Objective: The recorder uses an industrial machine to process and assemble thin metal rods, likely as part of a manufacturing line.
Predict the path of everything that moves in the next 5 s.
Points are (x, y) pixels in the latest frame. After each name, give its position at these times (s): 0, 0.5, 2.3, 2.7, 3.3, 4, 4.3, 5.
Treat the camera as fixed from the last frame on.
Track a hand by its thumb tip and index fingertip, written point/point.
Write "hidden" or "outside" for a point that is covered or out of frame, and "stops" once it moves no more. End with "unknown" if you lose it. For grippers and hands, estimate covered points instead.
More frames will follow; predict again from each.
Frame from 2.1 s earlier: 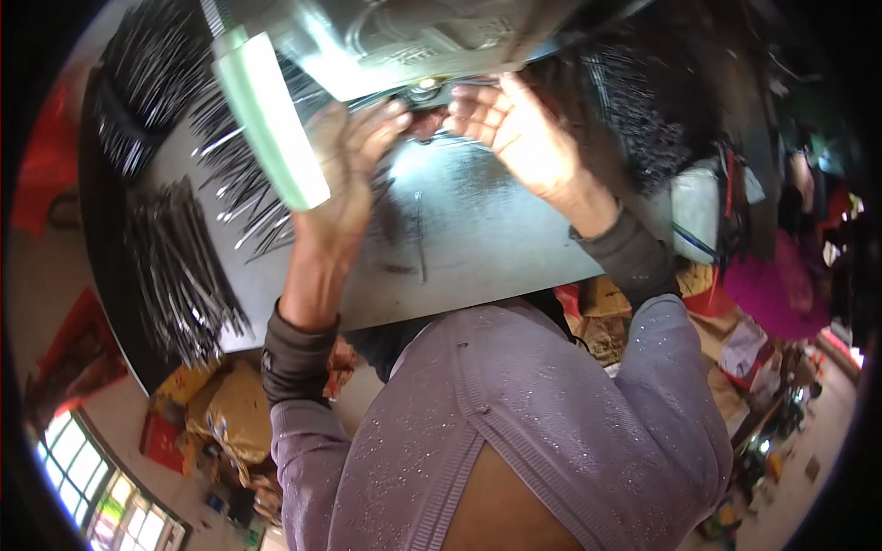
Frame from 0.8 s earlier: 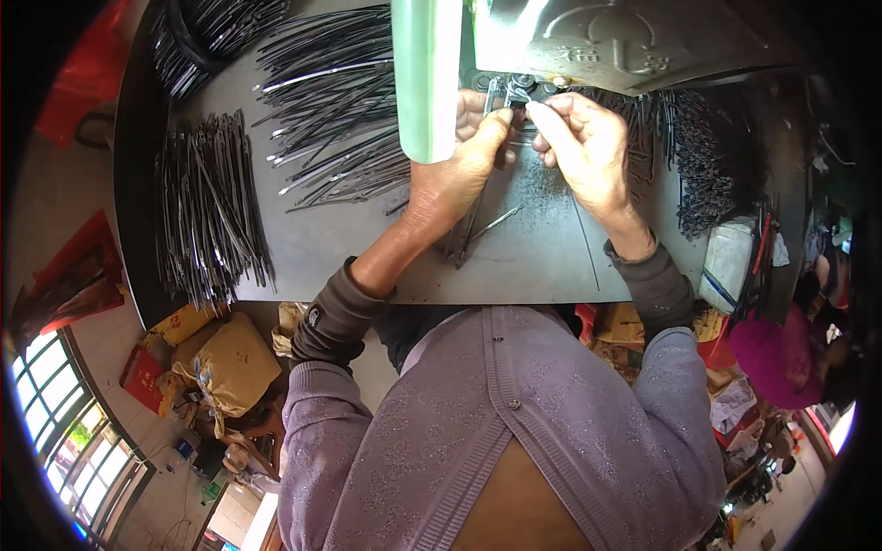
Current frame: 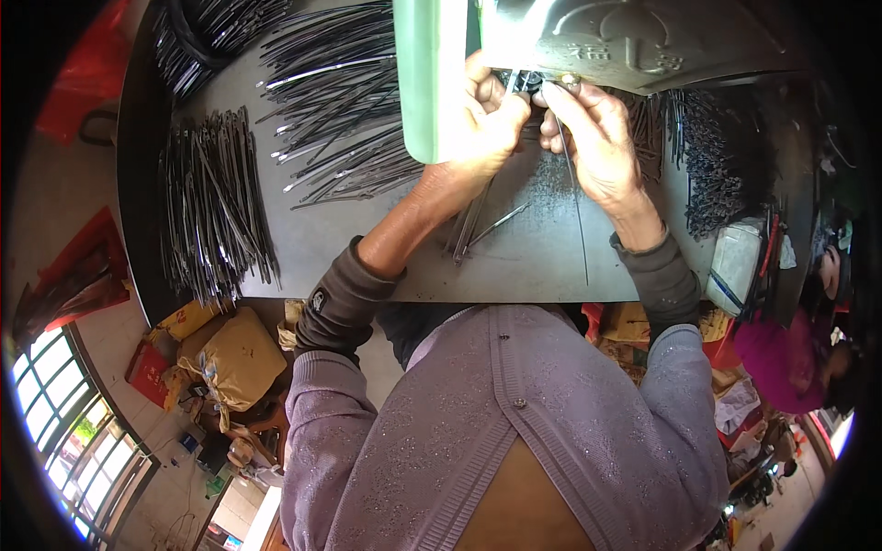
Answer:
folded dark metal rib assembly: (487, 179) (488, 184) (516, 171) (517, 170) (521, 176) stops
thin steel wire: (575, 200) (578, 200) (555, 180) (569, 172) (565, 183) (560, 177) (566, 183) (569, 183)
left hand: (525, 98)/(524, 81) (524, 100)/(519, 69) (531, 88)/(487, 59) (534, 83)/(529, 78) (540, 80)/(538, 76) (538, 83)/(485, 53) (534, 84)/(499, 65) (542, 93)/(536, 107)
right hand: (551, 96)/(538, 94) (550, 94)/(537, 105) (538, 127)/(544, 159) (545, 126)/(553, 154) (540, 129)/(549, 162) stops

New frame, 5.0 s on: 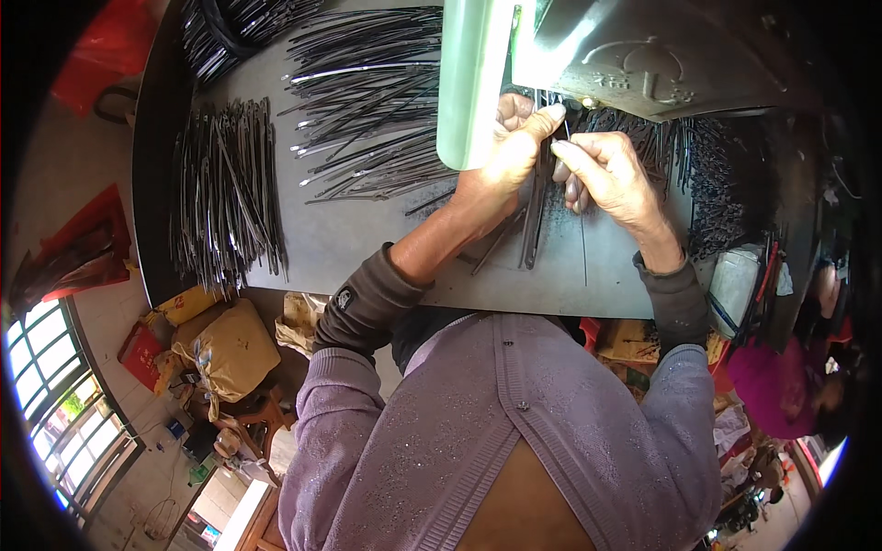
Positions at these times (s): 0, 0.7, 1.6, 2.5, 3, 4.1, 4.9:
folded dark metal rib assembly: (537, 190) (510, 198) hidden hidden hidden hidden hidden
thin steel wire: (579, 200) (544, 209) hidden hidden hidden hidden hidden
short metal link rod: (493, 247) hidden (516, 221) hidden hidden hidden (543, 117)
short metal channel strut: hidden hidden (574, 167) (548, 152) (554, 159) (556, 155) (564, 143)
left hand: (559, 111)/(553, 124) (553, 108)/(553, 121) (505, 217)/(504, 210) (523, 129)/(520, 117) (523, 132)/(523, 122) (526, 124)/(525, 113) (538, 101)/(539, 94)
right hand: (559, 146)/(563, 179) (585, 240)/(576, 249) (586, 179)/(591, 170) (548, 161)/(544, 150) (550, 152)/(544, 146) (550, 150)/(546, 143) (562, 124)/(551, 113)

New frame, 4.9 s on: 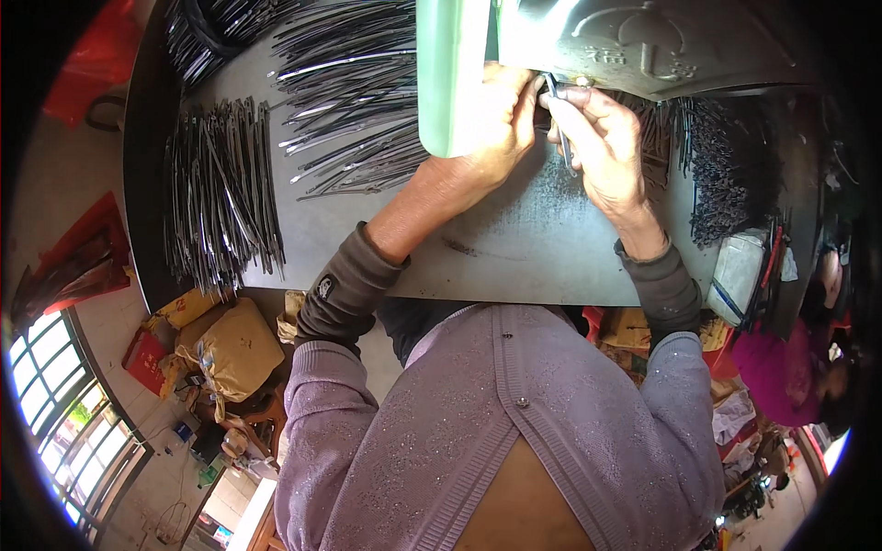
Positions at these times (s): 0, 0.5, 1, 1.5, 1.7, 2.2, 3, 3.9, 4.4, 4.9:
short metal link rod: (536, 99) (535, 103) (528, 124) (560, 219) (554, 215) (539, 231) (551, 124) (540, 103) (540, 101) (555, 102)
short metal channel strut: (560, 127) (559, 122) (550, 134) (549, 186) (558, 200) (545, 223) (574, 128) (566, 120) (567, 121) (573, 124)
long dark metal rib: hidden hidden hidden hidden (388, 134) (407, 143) (442, 158) (446, 153) (447, 153) (465, 148)
left hand: (531, 84)/(532, 78) (525, 88)/(533, 76) (511, 106)/(520, 88) (435, 75)/(437, 68) (472, 85)/(480, 70) (543, 168)/(574, 145) (519, 109)/(515, 107) (510, 103)/(513, 94) (517, 112)/(514, 92) (538, 90)/(543, 82)
right hand: (557, 107)/(546, 96) (554, 105)/(546, 97) (545, 98)/(528, 107) (566, 186)/(552, 170) (582, 208)/(584, 196) (566, 230)/(564, 223) (561, 149)/(565, 157) (551, 127)/(552, 135) (552, 126)/(550, 132) (561, 114)/(560, 119)

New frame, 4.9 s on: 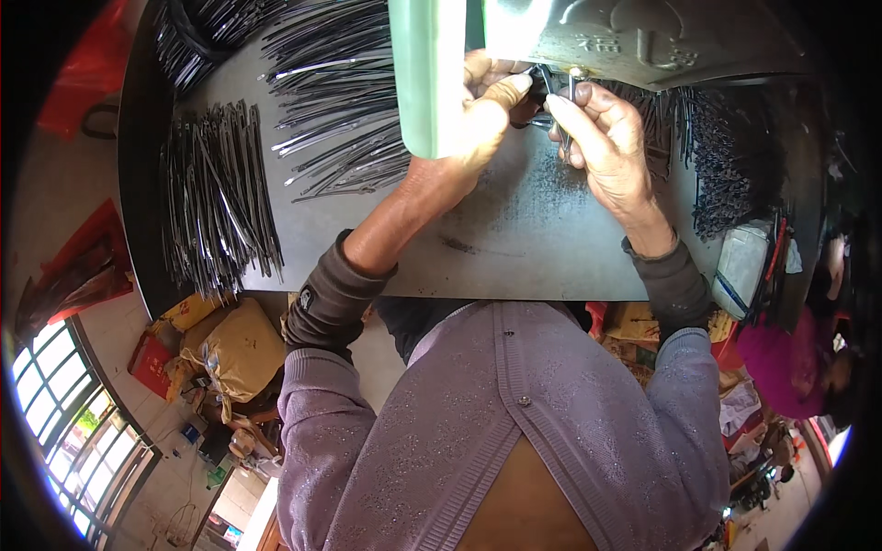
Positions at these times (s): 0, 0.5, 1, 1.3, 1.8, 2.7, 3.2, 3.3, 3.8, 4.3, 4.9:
short metal link rod: (550, 94) (550, 93) (559, 113) (552, 100) (553, 102) hidden hidden hidden hidden hidden hidden
short metal channel strut: (569, 116) (569, 112) (571, 123) (573, 122) (571, 118) (545, 149) (513, 129) (533, 115) hidden hidden hidden
long dark metal rib: (458, 145) (458, 146) (484, 175) (532, 162) (531, 163) (485, 154) (473, 141) (494, 122) (511, 68) (510, 68) (577, 83)
left hand: (532, 83)/(536, 73) (531, 79)/(532, 77) (533, 81)/(530, 91) (525, 69)/(531, 76) (531, 68)/(516, 74) (481, 151)/(478, 171) (463, 136)/(454, 148) (444, 109)/(445, 116) (445, 72)/(468, 68) (440, 74)/(467, 72) (433, 58)/(448, 59)
right hand: (556, 106)/(556, 111) (551, 104)/(548, 107) (565, 86)/(546, 98) (557, 110)/(543, 116) (553, 107)/(542, 114) (574, 126)/(538, 130) (560, 99)/(517, 96) (597, 98)/(558, 95) (634, 79)/(586, 65) (627, 80)/(583, 71) (678, 148)/(663, 136)

